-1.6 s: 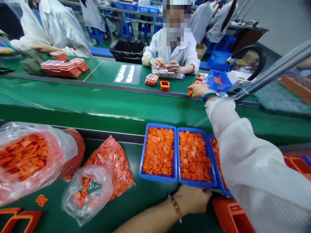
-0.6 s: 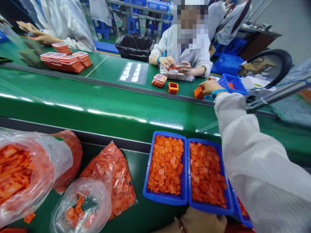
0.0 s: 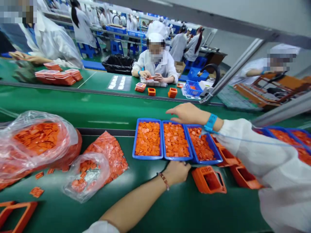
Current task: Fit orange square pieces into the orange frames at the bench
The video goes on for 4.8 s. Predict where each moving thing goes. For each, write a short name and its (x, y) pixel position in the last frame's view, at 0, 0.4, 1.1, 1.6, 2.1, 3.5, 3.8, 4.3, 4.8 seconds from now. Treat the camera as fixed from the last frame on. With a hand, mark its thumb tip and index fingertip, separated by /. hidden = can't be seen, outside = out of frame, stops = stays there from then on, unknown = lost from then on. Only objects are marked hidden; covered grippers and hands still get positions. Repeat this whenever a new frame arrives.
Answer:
left hand: (186, 172)/(187, 171) (194, 183)/(191, 180) (241, 221)/(239, 228) (223, 203)/(237, 213) (219, 194)/(235, 203) (232, 196)/(226, 193) (233, 199)/(227, 192) (235, 206)/(238, 203) outside/(228, 229)
right hand: (172, 118)/(167, 113) (177, 192)/(166, 178) (198, 154)/(194, 151) (192, 146)/(188, 141) (191, 139)/(188, 135) (197, 135)/(193, 134) (196, 141)/(192, 139) (188, 145)/(186, 143) (196, 150)/(195, 149)

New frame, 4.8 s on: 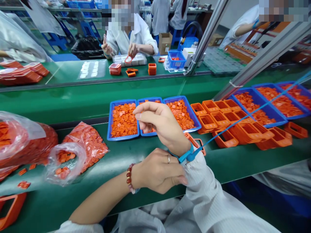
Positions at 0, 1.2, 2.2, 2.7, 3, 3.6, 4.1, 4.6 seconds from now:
left hand: (188, 182)/(178, 182) (183, 158)/(181, 155) (189, 165)/(177, 161) (183, 157)/(181, 157) (188, 161)/(182, 155) (188, 158)/(180, 157) (181, 153)/(181, 151) (188, 160)/(180, 153)
right hand: (134, 116)/(135, 115) (157, 100)/(156, 99) (154, 102)/(153, 101) (172, 89)/(171, 91) (171, 92)/(168, 93) (172, 97)/(171, 91) (187, 91)/(188, 90) (181, 91)/(180, 89)

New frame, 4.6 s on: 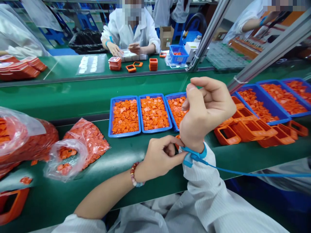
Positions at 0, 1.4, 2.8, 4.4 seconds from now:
orange plastic frame: hidden hidden (203, 146) (163, 118)
left hand: (192, 157)/(184, 150) (184, 156)/(186, 138) (166, 136)/(171, 134) (168, 127)/(167, 124)
right hand: (188, 85)/(186, 83) (167, 106)/(163, 106) (207, 153)/(200, 137) (187, 121)/(182, 120)

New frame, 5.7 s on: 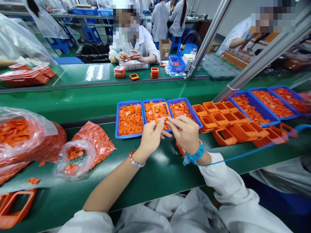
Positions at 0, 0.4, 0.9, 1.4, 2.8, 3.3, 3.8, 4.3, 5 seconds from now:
orange plastic frame: (161, 113) (162, 112) (161, 114) (161, 113) (173, 102) (169, 104) (166, 106) (167, 107) (174, 104)
left hand: (166, 118)/(170, 121) (163, 119)/(170, 119) (166, 124)/(170, 121) (162, 125)/(167, 118) (167, 113)/(165, 116) (167, 114)/(165, 115) (169, 113)/(165, 112) (170, 113)/(164, 115) (136, 117)/(133, 117)
right hand: (168, 123)/(164, 120) (166, 122)/(167, 114) (164, 123)/(164, 120) (167, 122)/(166, 118) (177, 106)/(175, 106) (171, 110)/(170, 110) (170, 112)/(166, 112) (168, 113)/(165, 114) (169, 114)/(171, 110)

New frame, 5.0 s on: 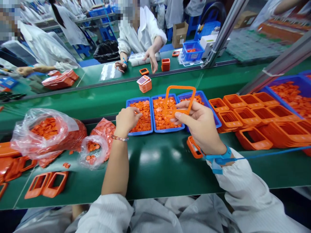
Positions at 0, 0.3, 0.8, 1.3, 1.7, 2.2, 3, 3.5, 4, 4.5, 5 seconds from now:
orange plastic frame: (179, 102) (180, 103) (182, 103) (179, 102) (183, 101) (185, 101) (186, 106) (190, 102) (187, 103) stops
left hand: (143, 114)/(140, 115) (147, 119)/(145, 115) (147, 115)/(145, 115) (155, 108)/(157, 104) (163, 115)/(171, 108) (166, 118)/(174, 110) (169, 120)/(175, 117) (174, 115)/(167, 128) (172, 114)/(165, 127) (167, 116)/(171, 131) (169, 119)/(173, 134)
right hand: (174, 114)/(177, 108) (174, 114)/(177, 109) (174, 114)/(177, 110) (173, 112)/(176, 108) (174, 111)/(177, 107) (175, 113)/(177, 110) (177, 115)/(181, 116) (176, 115)/(179, 115) (174, 115)/(176, 121) (187, 106)/(175, 111) (194, 100)/(176, 115)

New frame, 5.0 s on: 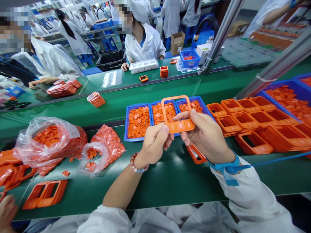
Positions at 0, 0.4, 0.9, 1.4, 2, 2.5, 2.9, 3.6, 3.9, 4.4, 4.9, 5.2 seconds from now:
orange plastic frame: (177, 115) (180, 114) (183, 114) (179, 115) (157, 142) (140, 152) (135, 151) (128, 160) stops
orange plastic frame: hidden hidden hidden hidden (206, 148) (206, 148) (206, 148) (198, 147) (192, 148) (156, 117) stops
left hand: (166, 126)/(171, 141) (166, 126)/(171, 140) (164, 126)/(167, 141) (164, 125)/(164, 142) (131, 113)/(140, 133) (110, 114)/(122, 136) (110, 114)/(122, 135) (116, 114)/(125, 135) (165, 134)/(164, 139) (157, 125)/(148, 122) (155, 124)/(148, 124) (156, 122)/(149, 123)
right hand: (189, 109)/(174, 122) (192, 110)/(175, 120) (193, 115)/(174, 123) (189, 113)/(178, 113) (159, 155)/(158, 153) (145, 161)/(144, 161) (142, 163)/(140, 157) (196, 149)/(196, 135) (191, 155)/(184, 135) (195, 114)/(192, 110) (193, 112)/(193, 113) (190, 110)/(189, 110)

